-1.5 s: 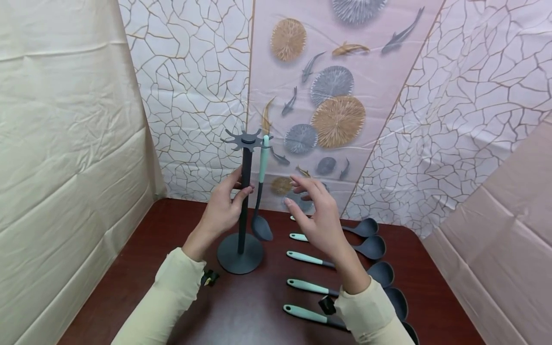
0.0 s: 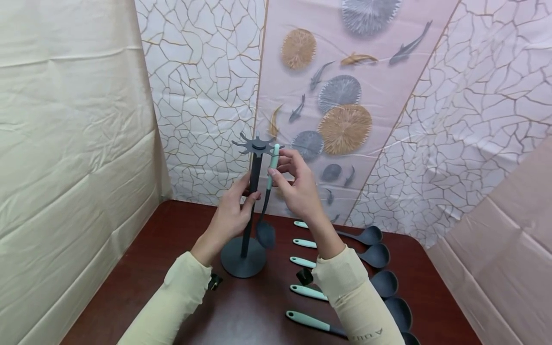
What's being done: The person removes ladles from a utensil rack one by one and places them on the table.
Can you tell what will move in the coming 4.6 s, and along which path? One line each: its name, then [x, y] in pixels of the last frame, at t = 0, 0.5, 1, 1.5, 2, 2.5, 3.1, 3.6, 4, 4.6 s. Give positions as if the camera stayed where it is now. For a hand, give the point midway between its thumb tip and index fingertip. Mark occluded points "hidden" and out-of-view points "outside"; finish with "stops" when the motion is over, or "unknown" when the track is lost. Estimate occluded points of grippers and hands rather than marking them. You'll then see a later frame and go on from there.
dark gray ladle with mint handle: [267, 198] [271, 201] [276, 205] [277, 207] [276, 206] [277, 207] [279, 208] [280, 211] [281, 214] [281, 221]
right hand: [278, 162] [279, 163] [280, 163] [283, 162] [283, 160] [286, 159] [289, 160] [293, 161] [295, 163] [294, 170]

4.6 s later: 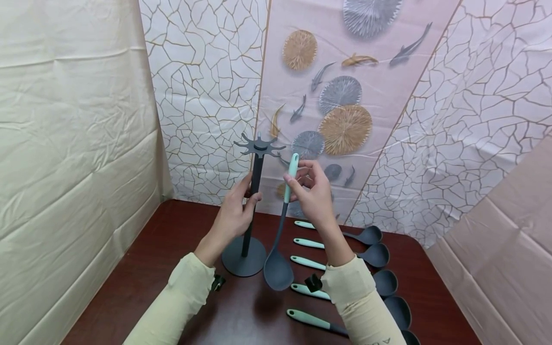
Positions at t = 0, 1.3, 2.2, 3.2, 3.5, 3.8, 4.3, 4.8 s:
dark gray ladle with mint handle: [282, 220] [282, 240] [280, 248] [279, 259] [277, 263] [274, 265] [272, 269] [272, 271]
right hand: [295, 170] [292, 192] [290, 200] [286, 216] [284, 219] [281, 223] [278, 229] [279, 233]

